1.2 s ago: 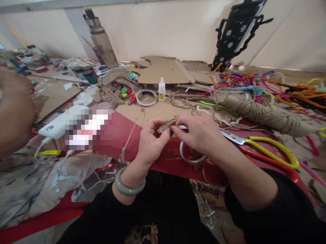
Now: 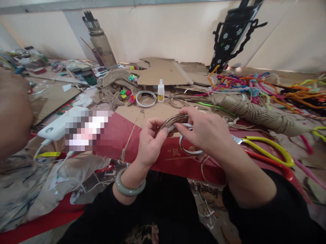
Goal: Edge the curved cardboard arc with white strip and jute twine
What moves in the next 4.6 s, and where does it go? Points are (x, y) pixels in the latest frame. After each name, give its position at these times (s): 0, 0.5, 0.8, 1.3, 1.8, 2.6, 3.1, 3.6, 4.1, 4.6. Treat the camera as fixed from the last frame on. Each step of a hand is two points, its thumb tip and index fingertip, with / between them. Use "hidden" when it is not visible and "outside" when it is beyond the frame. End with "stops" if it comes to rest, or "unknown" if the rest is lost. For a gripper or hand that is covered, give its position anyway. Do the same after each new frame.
twine-edged curved cardboard arc: (170, 124) (167, 134) (162, 139) (154, 152) (151, 155) (154, 154) (156, 153) (155, 157) (155, 158) (154, 161)
white tape roll: (191, 141) (186, 150) (183, 157) (176, 171) (174, 172) (177, 167) (176, 168) (179, 173) (178, 174) (181, 175)
left hand: (167, 127)/(162, 124) (173, 143)/(175, 138) (161, 150)/(163, 145) (154, 162)/(158, 155) (153, 165)/(158, 157) (153, 167)/(155, 167) (156, 162)/(157, 166) (155, 166)/(159, 164) (154, 167)/(159, 166) (156, 173)/(157, 171)
right hand: (178, 123)/(181, 113) (172, 136)/(173, 124) (170, 153)/(171, 146) (167, 158)/(171, 156) (164, 153)/(168, 151) (162, 153)/(171, 141) (167, 160)/(170, 146) (171, 158)/(175, 158) (168, 155)/(173, 149) (165, 156)/(169, 147)

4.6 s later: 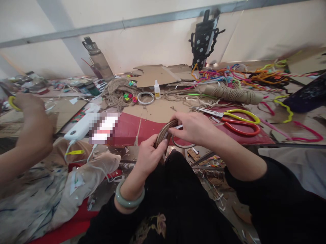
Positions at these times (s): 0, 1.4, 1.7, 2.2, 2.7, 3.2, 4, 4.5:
twine-edged curved cardboard arc: (163, 134) (162, 137) (162, 138) (162, 140) (162, 142) (162, 140) (161, 138) (160, 138)
right hand: (171, 128)/(172, 124) (174, 131)/(175, 134) (171, 130)/(172, 121) (171, 134)/(171, 127) (173, 132)/(170, 125) (174, 130)/(171, 120) (174, 130)/(173, 132) (171, 128)/(173, 130)

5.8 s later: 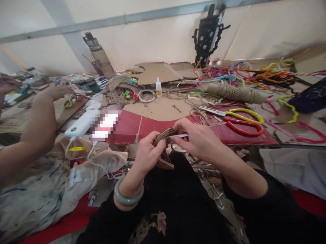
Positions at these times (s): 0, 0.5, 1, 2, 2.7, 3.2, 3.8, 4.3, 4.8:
twine-edged curved cardboard arc: (164, 150) (164, 151) (164, 152) (166, 155) (168, 160) (168, 162) (168, 161) (168, 159) (168, 165)
right hand: (174, 137)/(175, 129) (176, 133)/(176, 125) (175, 131)/(173, 127) (175, 136)/(177, 130) (172, 138)/(174, 132) (175, 139)/(171, 130) (177, 135)/(172, 132) (174, 139)/(170, 137) (174, 138)/(170, 133)

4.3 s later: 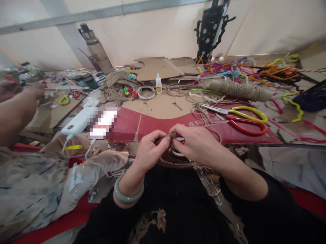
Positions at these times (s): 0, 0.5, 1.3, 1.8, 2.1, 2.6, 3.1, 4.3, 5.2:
twine-edged curved cardboard arc: (168, 159) (168, 165) (171, 165) (172, 169) (173, 167) (173, 161) (171, 149) (178, 106) (178, 107)
white tape roll: (180, 148) (181, 148) (183, 148) hidden hidden hidden (189, 117) (193, 91) (193, 92)
left hand: (170, 137)/(169, 142) (168, 139)/(168, 142) (171, 140)/(171, 143) (171, 140)/(170, 143) (170, 137)/(170, 139) (169, 134)/(170, 135) (169, 116)/(169, 120) (180, 78)/(177, 85) (180, 84)/(178, 88)
right hand: (175, 138)/(171, 136) (175, 137)/(170, 132) (175, 138)/(175, 140) (176, 138)/(175, 141) (173, 135)/(173, 139) (174, 132)/(172, 135) (192, 98)/(192, 103) (189, 87)/(189, 89) (191, 89)/(189, 90)

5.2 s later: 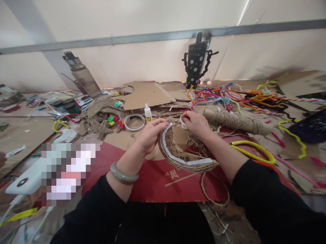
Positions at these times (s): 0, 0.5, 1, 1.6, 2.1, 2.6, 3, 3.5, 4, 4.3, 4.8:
left hand: (171, 123)/(169, 125) (173, 122)/(170, 124) (176, 125)/(172, 124) (176, 129)/(173, 128) (178, 131)/(175, 130) (178, 129)/(176, 128) (176, 128)/(173, 128) (176, 127)/(172, 128) (176, 130)/(173, 131) stops
right hand: (184, 118)/(181, 119) (175, 122)/(177, 128) (176, 125)/(180, 128) (174, 129)/(175, 129) (176, 128)/(178, 126) (178, 125)/(178, 123) (178, 125)/(179, 121) (179, 124)/(180, 123) (177, 126)/(178, 126) stops

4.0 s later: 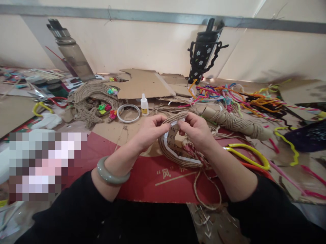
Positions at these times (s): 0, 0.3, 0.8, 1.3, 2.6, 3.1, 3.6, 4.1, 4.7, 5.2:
twine-edged curved cardboard arc: (168, 144) (169, 145) (169, 145) (168, 144) (165, 148) (165, 149) (165, 153) (167, 146) (167, 143) (167, 141)
right hand: (175, 122)/(176, 122) (176, 123)/(176, 122) (176, 123)/(176, 123) (176, 122)/(175, 123) (174, 126)/(177, 130) (175, 121)/(178, 127) (178, 118)/(178, 126) (184, 112)/(186, 121) (178, 120)/(180, 122) (173, 124)/(176, 128)

